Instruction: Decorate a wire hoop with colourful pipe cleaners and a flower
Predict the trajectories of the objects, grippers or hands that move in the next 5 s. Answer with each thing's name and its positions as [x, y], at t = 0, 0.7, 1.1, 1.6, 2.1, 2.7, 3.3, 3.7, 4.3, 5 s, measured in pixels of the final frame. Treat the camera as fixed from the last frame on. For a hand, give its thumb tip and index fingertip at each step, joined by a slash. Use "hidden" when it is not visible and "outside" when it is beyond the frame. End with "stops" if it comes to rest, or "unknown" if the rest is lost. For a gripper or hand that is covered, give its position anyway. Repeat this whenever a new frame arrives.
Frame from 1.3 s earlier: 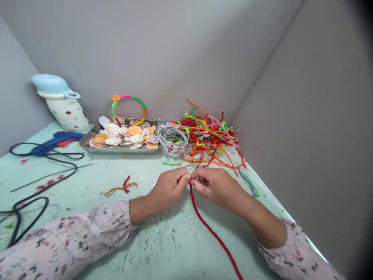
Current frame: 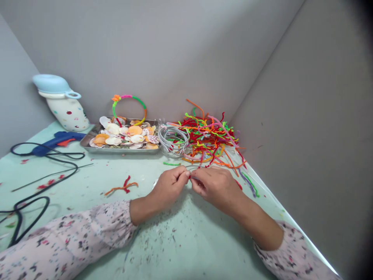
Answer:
long red pipe cleaner: [193, 180] [188, 176] [187, 176] [189, 175] [190, 172] [191, 168] [203, 153] [214, 152] [212, 154] [216, 153]
right hand: [196, 178]/[197, 184] [197, 177]/[194, 180] [197, 178]/[191, 179] [196, 179]/[194, 182] [194, 178]/[192, 183] [193, 176]/[189, 179] [195, 175]/[190, 160] [201, 168]/[194, 156] [196, 172]/[193, 178] [195, 172]/[195, 179]

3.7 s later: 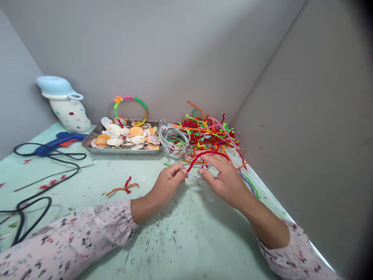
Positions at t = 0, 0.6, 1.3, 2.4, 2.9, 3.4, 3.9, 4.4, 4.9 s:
long red pipe cleaner: [214, 152] [212, 155] [216, 154] [255, 202] [207, 220] [206, 218] [206, 217] [204, 225] [204, 224]
silver wire hoop: [194, 175] [193, 175] [193, 175] [190, 178] [189, 177] [188, 169] [189, 171] stops
left hand: [186, 172]/[186, 179] [190, 174]/[189, 183] [189, 174]/[187, 184] [187, 172]/[184, 182] [187, 172]/[182, 180] [185, 167]/[180, 177] [186, 167]/[183, 175] [186, 169]/[186, 176] [189, 171]/[188, 171]
right hand: [202, 169]/[195, 157] [196, 173]/[194, 179] [196, 173]/[196, 180] [194, 178]/[192, 180] [192, 184]/[187, 181] [193, 179]/[188, 172] [195, 177]/[191, 174] stops

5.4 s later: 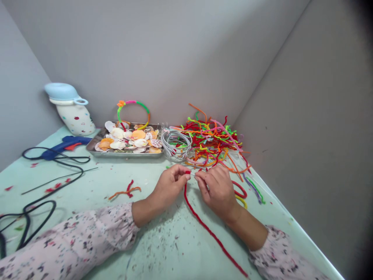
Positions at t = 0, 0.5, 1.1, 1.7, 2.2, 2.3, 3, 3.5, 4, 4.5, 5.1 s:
long red pipe cleaner: [207, 229] [209, 230] [209, 235] [205, 225] [216, 232] [216, 232] [223, 225] [231, 232] [233, 233] [235, 235] [237, 239]
silver wire hoop: [194, 175] [194, 175] [192, 177] [194, 169] [199, 178] stops
left hand: [190, 175]/[191, 174] [190, 173]/[192, 174] [189, 172]/[184, 181] [184, 167]/[180, 178] [190, 174]/[187, 183] [190, 174]/[187, 184] [189, 174]/[185, 184] [191, 174]/[188, 185] [190, 172]/[184, 184] [190, 173]/[185, 185] [190, 174]/[188, 184]
right hand: [198, 179]/[197, 176] [199, 179]/[197, 177] [197, 181]/[196, 179] [189, 192]/[187, 189] [190, 181]/[189, 181] [190, 181]/[190, 181] [193, 181]/[188, 179] [196, 182]/[191, 181] [194, 181]/[191, 178] [194, 180]/[189, 182] [196, 180]/[189, 177]

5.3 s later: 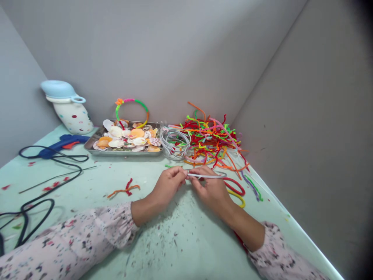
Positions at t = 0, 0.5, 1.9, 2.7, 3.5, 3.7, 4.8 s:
long red pipe cleaner: [237, 236] [198, 176] [225, 159] [216, 155] [226, 156] [230, 160] [245, 175]
silver wire hoop: [196, 175] [196, 176] [198, 182] [198, 185] [197, 183] [196, 183] [193, 180]
left hand: [188, 171]/[185, 181] [187, 173]/[185, 180] [189, 177]/[189, 184] [194, 180]/[193, 188] [191, 179]/[191, 188] stops
right hand: [192, 178]/[188, 174] [204, 192]/[201, 191] [207, 169]/[201, 167] [197, 177]/[200, 186] [197, 176]/[202, 184] [197, 176]/[201, 184] [197, 178]/[198, 185]

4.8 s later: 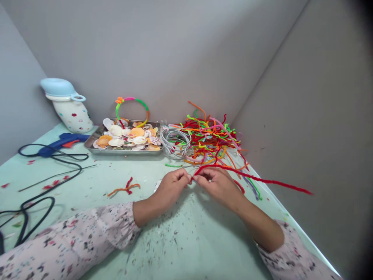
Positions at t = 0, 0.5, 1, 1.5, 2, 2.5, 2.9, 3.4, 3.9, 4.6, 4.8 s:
long red pipe cleaner: [245, 175] [246, 216] [211, 228] [206, 231] [208, 229] [205, 229] [202, 233] [205, 232] [213, 225] stops
left hand: [190, 176]/[189, 185] [190, 175]/[186, 185] [189, 175]/[184, 184] [189, 174]/[183, 183] [187, 171]/[184, 180] [188, 170]/[182, 182] [188, 171]/[182, 181] [188, 171]/[182, 182] [188, 171]/[182, 182] [190, 172]/[187, 179] [189, 173]/[188, 179]
right hand: [197, 177]/[198, 184] [197, 180]/[193, 183] [196, 185]/[191, 184] [196, 183]/[191, 184] [196, 180]/[195, 179] [198, 181]/[191, 178] [198, 182]/[190, 180] [196, 182]/[191, 181] [197, 182]/[191, 180] [198, 179]/[196, 178] [198, 178]/[195, 177]

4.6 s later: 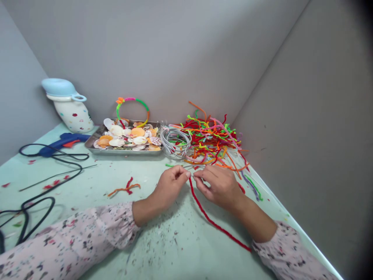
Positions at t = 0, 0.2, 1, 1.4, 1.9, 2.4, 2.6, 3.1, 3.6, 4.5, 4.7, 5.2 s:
long red pipe cleaner: [213, 223] [214, 223] [212, 228] [215, 230] [196, 182] [196, 185] [193, 180] [192, 179] [199, 181] [197, 170] [204, 154] [205, 151]
silver wire hoop: [194, 177] [194, 176] [194, 176] [194, 177] [194, 178] [193, 175] [195, 177] [198, 181] [199, 187] [196, 181] stops
right hand: [198, 179]/[196, 178] [198, 179]/[196, 177] [197, 180]/[193, 178] [198, 181]/[194, 179] [197, 181]/[197, 182] [197, 178]/[190, 176] [197, 178]/[186, 176] [198, 178]/[189, 180] [197, 184]/[193, 188] [199, 177]/[191, 162] [202, 173]/[194, 161] [200, 169]/[194, 172]

